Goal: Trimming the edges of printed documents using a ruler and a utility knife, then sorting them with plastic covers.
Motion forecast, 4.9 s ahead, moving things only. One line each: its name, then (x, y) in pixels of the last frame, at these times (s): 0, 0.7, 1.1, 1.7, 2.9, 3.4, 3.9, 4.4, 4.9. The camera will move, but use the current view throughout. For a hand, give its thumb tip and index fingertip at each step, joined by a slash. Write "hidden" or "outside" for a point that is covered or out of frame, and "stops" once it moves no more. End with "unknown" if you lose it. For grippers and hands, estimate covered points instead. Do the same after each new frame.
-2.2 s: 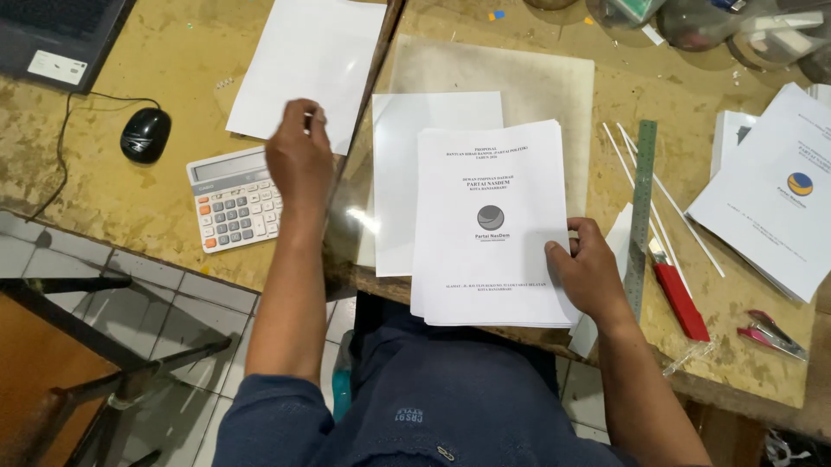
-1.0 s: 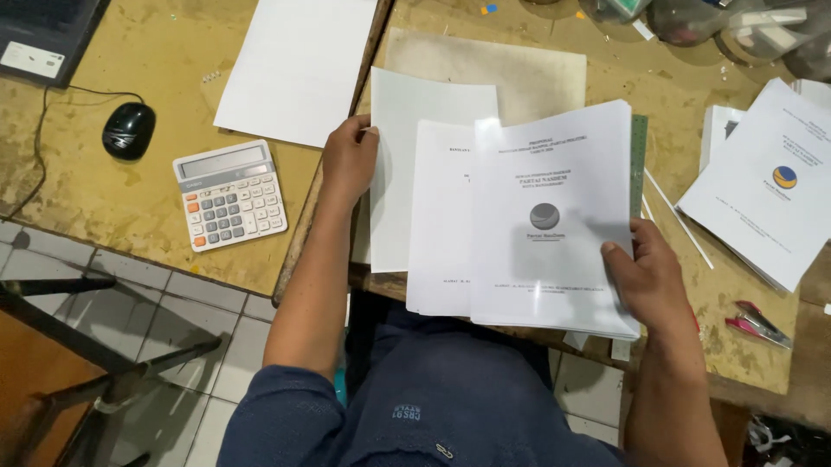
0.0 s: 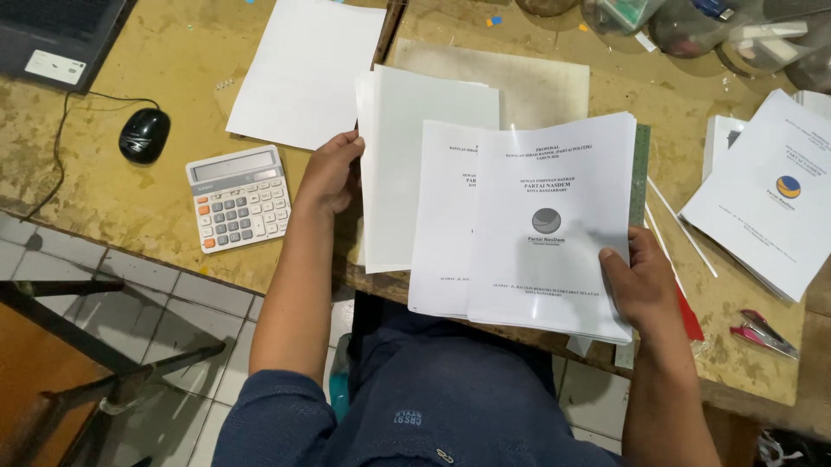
printed document stack with grey logo: (551, 223) (556, 223) (551, 220) (610, 212) (561, 176) (493, 160) (203, 147) (172, 169) (172, 169)
printed document stack with grey logo: (443, 221) (443, 221) (443, 221) (443, 221) (443, 221) (443, 221) (443, 221) (443, 221) (471, 222)
glossy white cover sheet: (400, 158) (376, 137) (202, 74) (403, 208) hidden hidden hidden hidden hidden
left hand: (359, 143)/(367, 140) (299, 103)/(304, 94) (141, 36)/(149, 29) (393, 190)/(342, 145) (451, 220)/(447, 190) (431, 232)/(433, 206) (198, 217)/(191, 191) (287, 227)/(262, 197) (363, 188)/(349, 171)
right hand: (609, 256)/(609, 234) (606, 252)/(607, 235) (609, 252)/(609, 228) (669, 256)/(679, 232) (647, 212)/(703, 157) (569, 210)/(569, 180) (546, 254)/(549, 229) (566, 311)/(580, 292) (567, 267)/(560, 262)

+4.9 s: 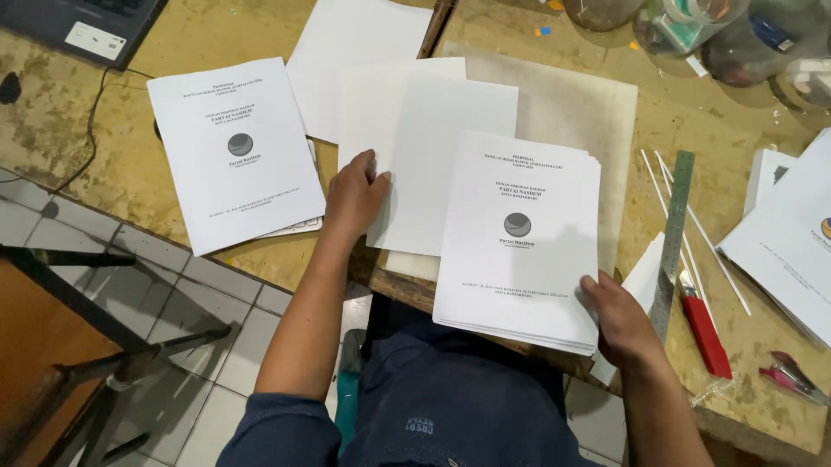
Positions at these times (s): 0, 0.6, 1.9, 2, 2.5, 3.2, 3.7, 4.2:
printed document stack with grey logo: (517, 236) (531, 226) (518, 225) (518, 228) (518, 231) (618, 189) (543, 196) (560, 166)
glossy white cover sheet: (366, 110) (366, 110) (366, 110) (366, 110) (369, 140) (283, 115) (420, 287) hidden
clear plastic cover sheet: (428, 162) (432, 156) (509, 222) (516, 225) (515, 231) (612, 188) (535, 196) (547, 161)
left hand: (389, 181)/(375, 162) (386, 172)/(375, 152) (448, 229)/(457, 204) (464, 242)/(466, 223) (348, 137)/(331, 127) (273, 120)/(292, 104) (465, 155)/(498, 162) (483, 185)/(472, 149)
right hand: (589, 280)/(582, 274) (582, 275)/(580, 255) (629, 245)/(585, 242) (599, 253)/(585, 250) (579, 262)/(576, 251) (647, 266)/(650, 236) (584, 256)/(591, 232) (629, 254)/(655, 225)

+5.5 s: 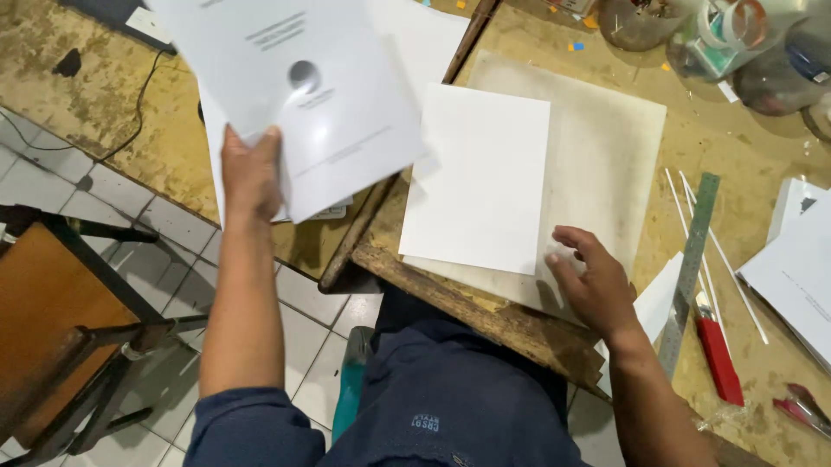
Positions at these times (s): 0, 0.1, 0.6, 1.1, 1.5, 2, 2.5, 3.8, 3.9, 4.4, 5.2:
printed document stack with grey logo: (301, 80) (260, 107) (279, 127) stops
printed document stack with colour logo: (799, 272) (799, 272) (799, 272) outside outside outside (816, 279) (542, 230) (544, 230) (612, 220) (582, 200)
glossy white cover sheet: (476, 178) (476, 178) (476, 178) (476, 178) (467, 181) (481, 196) (482, 207) (439, 200) (441, 193) (392, 128) (394, 189)
clear plastic cover sheet: (301, 84) (260, 109) hidden hidden hidden hidden hidden hidden hidden hidden hidden
clear plastic cover sheet: hidden hidden (466, 181) (466, 181) (463, 182) (477, 201) (480, 210) (520, 228) (520, 227) (588, 221) (515, 197)
left hand: (276, 136)/(263, 121) (242, 148)/(222, 137) (283, 163)/(231, 132) (401, 206)/(383, 173) (476, 256)/(469, 197) (491, 283)/(495, 277) (495, 279)/(485, 273) (436, 180)/(421, 164) (442, 176)/(431, 159) (308, 108)/(299, 70) (376, 139)/(417, 121)
right hand: (548, 259)/(559, 230) (531, 265)/(536, 238) (676, 309)/(685, 287) outside outside unknown

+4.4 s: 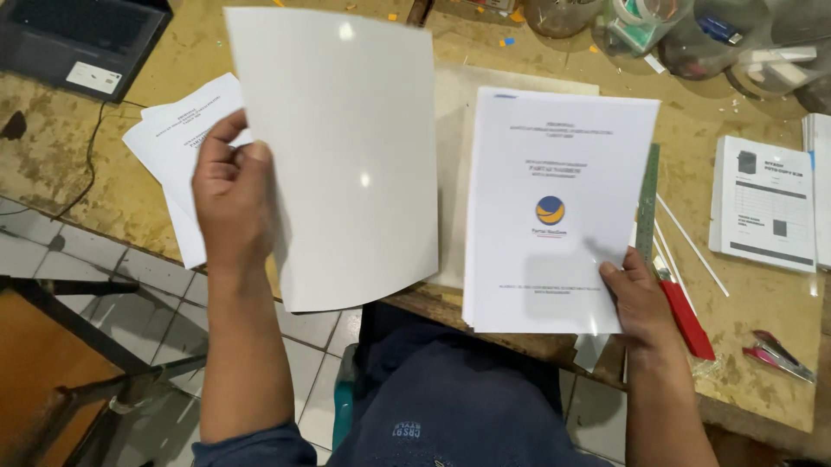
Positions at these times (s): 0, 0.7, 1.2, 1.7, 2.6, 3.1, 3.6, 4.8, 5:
printed document stack with grey logo: (182, 136) (182, 136) (182, 136) (182, 136) (182, 136) (213, 172) outside (514, 215) (519, 211)
printed document stack with colour logo: (552, 214) (483, 201) (512, 190) (544, 204) (709, 229) (767, 237) stops
glossy white cover sheet: (344, 156) (356, 213) (375, 161) (550, 134) hidden hidden hidden hidden hidden
clear plastic cover sheet: (556, 217) (479, 204) (498, 192) (537, 205) hidden hidden hidden hidden hidden
left hand: (255, 149)/(241, 115) (327, 169)/(367, 146) (419, 207)/(406, 177) (468, 200)/(458, 173) (286, 145)/(243, 121) (187, 167)/(161, 173) (194, 87)/(175, 63) (428, 205)/(411, 169) (433, 214)/(421, 188)
right hand: (609, 262)/(607, 251) (530, 255)/(529, 234) (582, 254)/(583, 230) (582, 235)/(614, 213) unknown

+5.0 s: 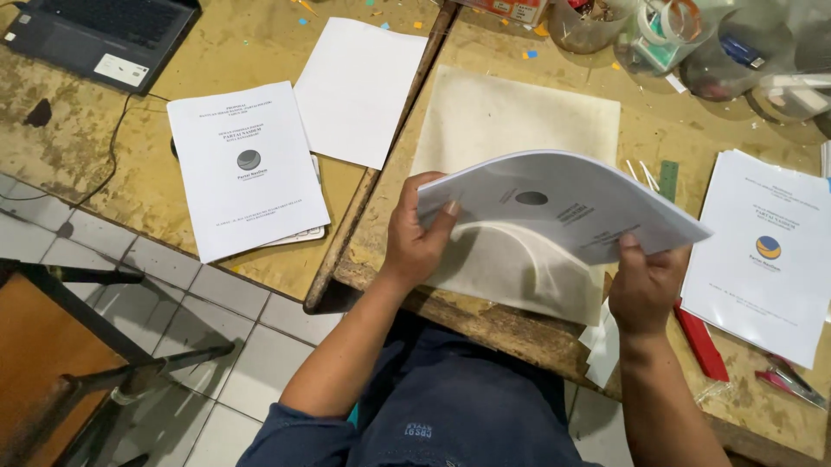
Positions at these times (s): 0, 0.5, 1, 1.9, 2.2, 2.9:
printed document stack with grey logo: (551, 202) (546, 207) (551, 199) (533, 204) (507, 207) (495, 221)
left hand: (457, 207)/(448, 180) (454, 223)/(445, 206) (446, 209)/(447, 197) (448, 213)/(440, 210) (438, 212)/(426, 209) (434, 225)/(425, 211)
right hand: (634, 243)/(647, 225) (595, 254)/(601, 245) (599, 244)/(609, 240) (591, 263)/(600, 248) (641, 276)/(643, 255) outside

